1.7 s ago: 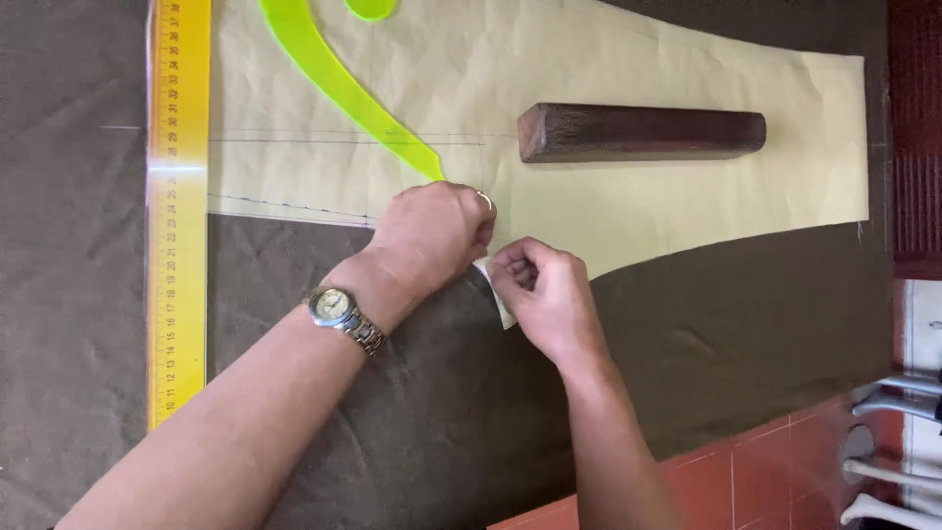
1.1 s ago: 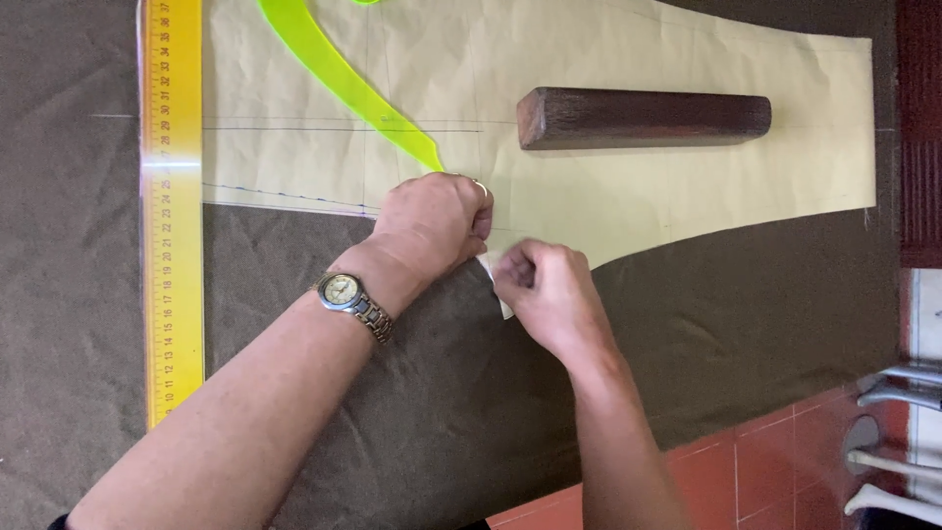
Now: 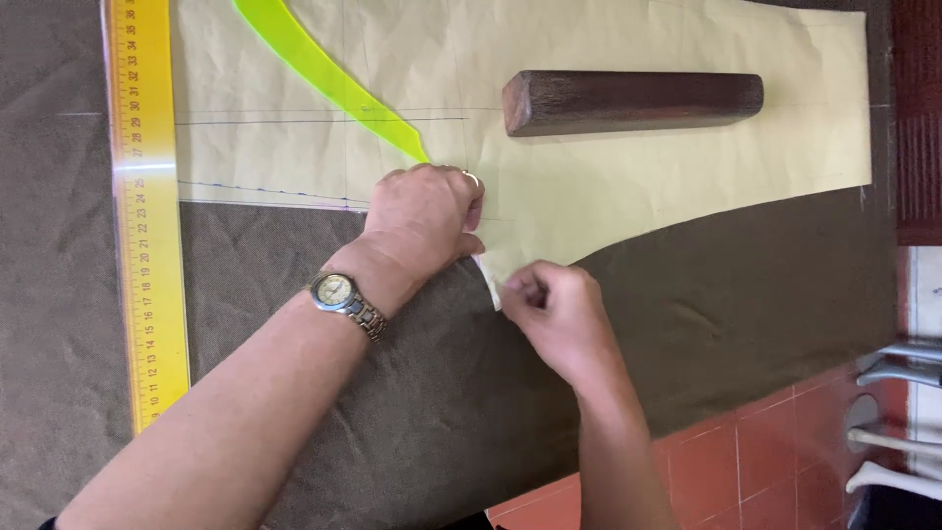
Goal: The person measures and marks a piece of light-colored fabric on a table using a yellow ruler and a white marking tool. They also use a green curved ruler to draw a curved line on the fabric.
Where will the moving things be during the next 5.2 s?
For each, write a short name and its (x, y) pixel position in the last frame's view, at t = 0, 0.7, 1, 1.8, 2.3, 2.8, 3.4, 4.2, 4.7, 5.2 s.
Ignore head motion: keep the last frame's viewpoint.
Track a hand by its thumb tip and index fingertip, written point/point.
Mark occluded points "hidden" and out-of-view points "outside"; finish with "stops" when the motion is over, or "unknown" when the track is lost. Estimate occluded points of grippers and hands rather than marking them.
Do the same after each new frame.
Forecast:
small white tailor's chalk: (497, 300) (487, 271) (485, 271) (493, 290) (491, 292) (497, 301) (494, 298) (498, 305) (495, 302) (500, 314)
left hand: (472, 245)/(466, 227) (488, 256)/(496, 249) (488, 256)/(498, 251) (495, 268)/(494, 251) (496, 271)/(494, 250) (499, 280)/(495, 247) (496, 278)/(495, 249) (500, 286)/(495, 243) (500, 288)/(499, 234) (497, 291)/(498, 234)
right hand: (508, 293)/(509, 289) (494, 279)/(497, 275) (493, 278)/(495, 278) (504, 293)/(502, 292) (504, 300)/(502, 303) (506, 303)/(505, 303) (504, 303)/(501, 302) (512, 314)/(510, 312) (504, 309)/(503, 308) (510, 319)/(509, 321)

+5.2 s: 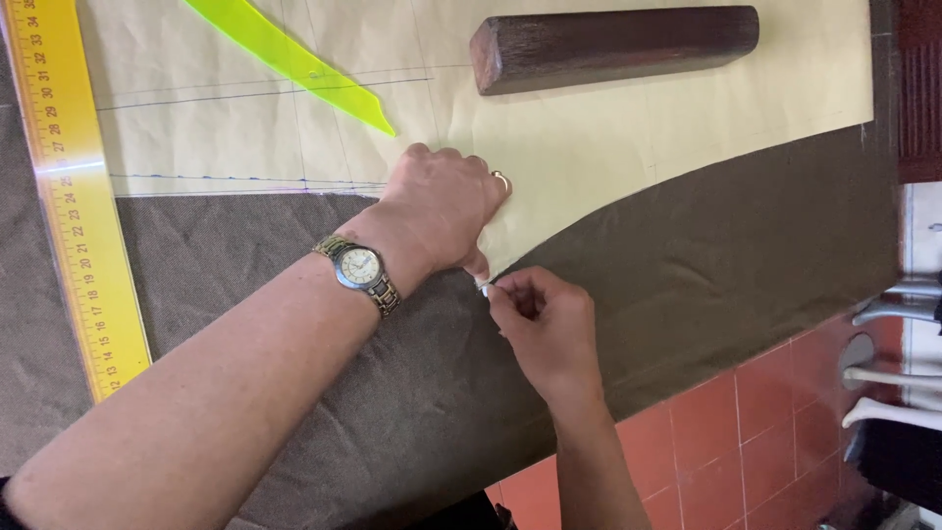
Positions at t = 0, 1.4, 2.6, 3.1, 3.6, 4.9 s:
small white tailor's chalk: (486, 290) (697, 231) (689, 184) (662, 197) (663, 191) (644, 197)
left hand: (482, 267)/(478, 205) (480, 271)/(465, 222) (653, 179)/(665, 166) (652, 175)/(660, 162) (630, 186)/(639, 178) (620, 189)/(641, 182)
right hand: (497, 295)/(496, 297) (700, 234)/(686, 233) (692, 185)/(689, 193) (666, 197)/(663, 205) (668, 195)/(665, 203) (647, 197)/(646, 205)

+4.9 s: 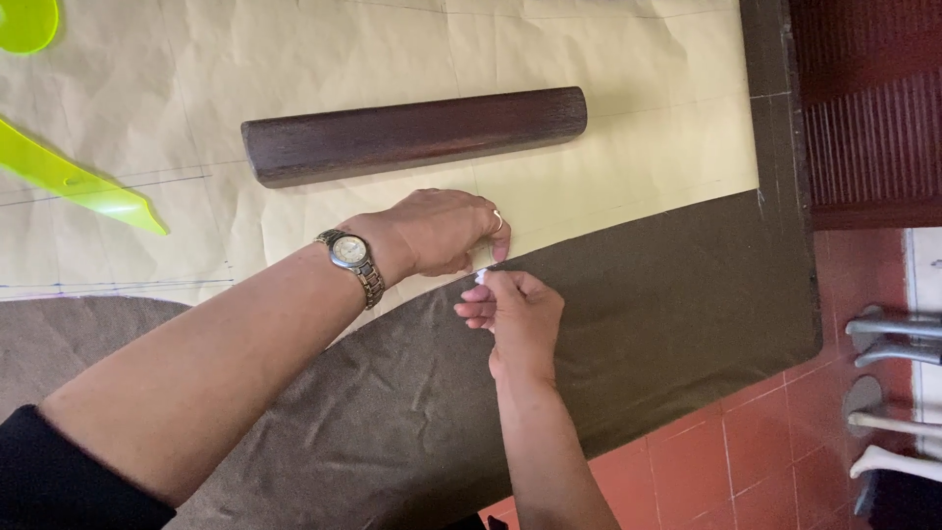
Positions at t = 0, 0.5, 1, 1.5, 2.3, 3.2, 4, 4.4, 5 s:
small white tailor's chalk: (481, 275) (489, 276) (465, 285) (477, 278) (441, 295) (451, 289) (447, 292) (414, 309) (430, 298)
left hand: (462, 265)/(487, 257) (459, 272)/(486, 258) (456, 270)/(486, 256) (426, 279)/(434, 267) (429, 284)/(434, 269) (404, 295)/(414, 278) (408, 295)/(435, 271) (413, 289)/(440, 267) (370, 303)/(387, 287)
right hand: (484, 276)/(484, 284) (494, 276)/(493, 286) (467, 285)/(468, 294) (480, 280)/(480, 293) (443, 294)/(446, 309) (457, 288)/(459, 304) (453, 292)/(454, 306) (417, 307)/(420, 323) (435, 297)/(438, 313)

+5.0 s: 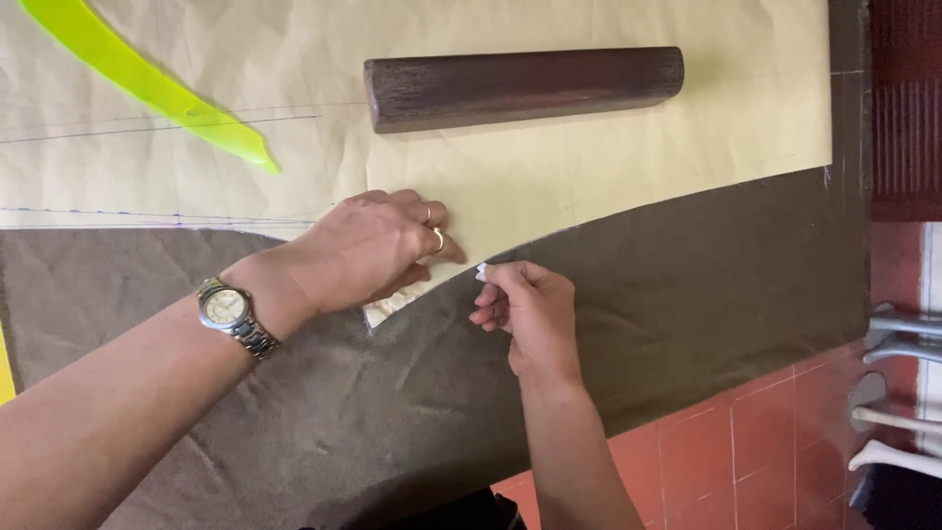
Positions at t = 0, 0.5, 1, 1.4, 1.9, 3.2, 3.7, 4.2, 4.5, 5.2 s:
small white tailor's chalk: (481, 271) (477, 274) (432, 300) (465, 279) (436, 294) (446, 297) (431, 300) (411, 314) (403, 319) (561, 283)
left hand: (424, 273)/(440, 257) (418, 283)/(456, 263) (421, 282)/(459, 260) (403, 289)/(457, 261) (404, 287)/(467, 259) (404, 301)/(431, 283) (400, 307)/(437, 281) (402, 306)/(442, 278) (402, 306)/(442, 278) (421, 307)/(435, 269)
right hand: (486, 270)/(488, 286) (480, 273)/(483, 288) (438, 295)/(441, 310) (469, 277)/(473, 294) (440, 292)/(442, 305) (446, 298)/(451, 311) (433, 298)/(440, 314) (416, 310)/(421, 326) (408, 315)/(413, 328) (565, 288)/(561, 292)

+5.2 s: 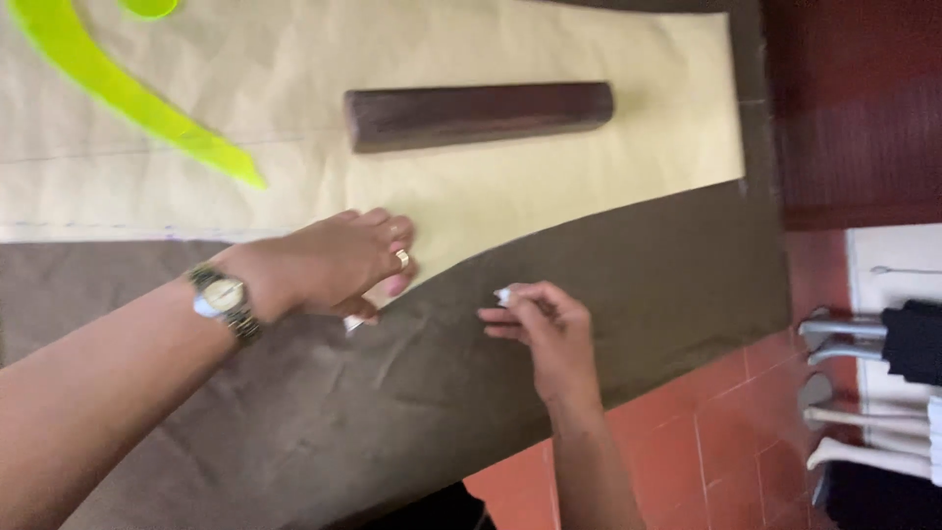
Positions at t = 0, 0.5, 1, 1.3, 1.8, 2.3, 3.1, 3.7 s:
small white tailor's chalk: (503, 296) (553, 263) (554, 260) (545, 248) (531, 240) (528, 239) (582, 284) (622, 264)
left hand: (375, 324)/(388, 289) (536, 268)/(527, 259) (553, 262)/(547, 257) (518, 227)/(512, 224) (514, 236)/(509, 233) (514, 240)/(511, 234) (517, 233)/(516, 231) (459, 258)/(464, 254)
right hand: (507, 300)/(505, 304) (558, 265)/(561, 257) (556, 261)/(551, 258) (551, 249)/(545, 250) (537, 243)/(533, 248) (537, 246)/(533, 249) (585, 286)/(589, 295) (628, 263)/(626, 262)

